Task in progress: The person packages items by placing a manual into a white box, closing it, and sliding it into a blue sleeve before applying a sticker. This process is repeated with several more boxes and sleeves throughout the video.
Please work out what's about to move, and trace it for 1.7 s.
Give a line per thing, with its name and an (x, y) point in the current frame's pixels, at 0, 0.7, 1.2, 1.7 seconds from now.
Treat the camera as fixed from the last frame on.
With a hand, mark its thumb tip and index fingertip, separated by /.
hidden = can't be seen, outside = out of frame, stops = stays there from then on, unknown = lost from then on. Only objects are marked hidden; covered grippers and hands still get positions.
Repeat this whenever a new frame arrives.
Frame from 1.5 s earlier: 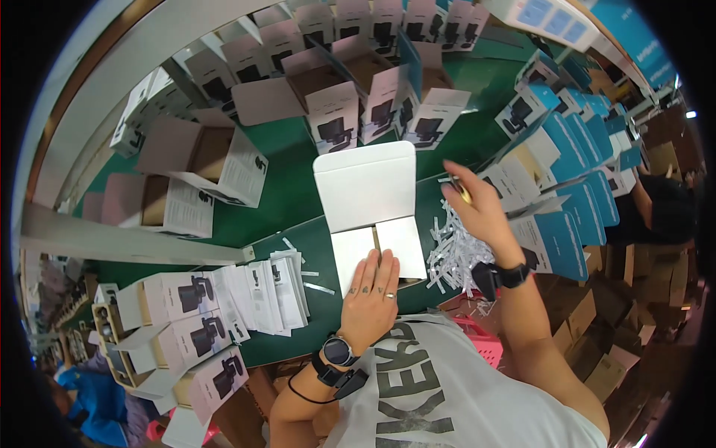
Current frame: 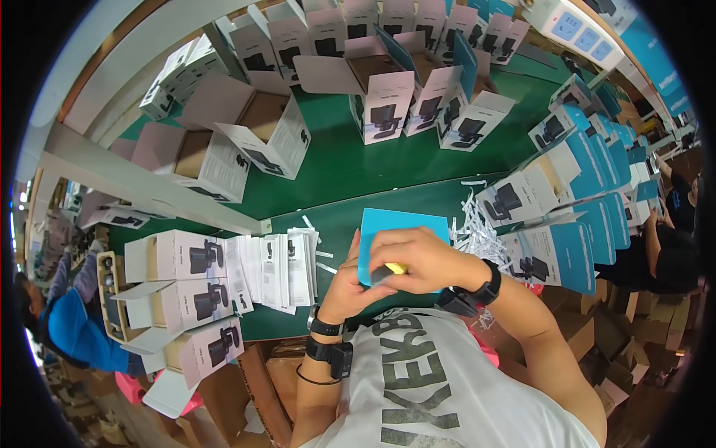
white product box with blue lid: (403, 244) (388, 240) (402, 236) (405, 240)
small yellow-handled tool: (390, 270) (442, 284) hidden hidden
left hand: (393, 293)/(392, 273) (379, 280)/(369, 260) (415, 284)/(420, 241) (410, 277)/(418, 230)
right hand: (392, 281)/(387, 270) (424, 278)/(427, 260) (433, 284)/(432, 265) (433, 275)/(432, 263)

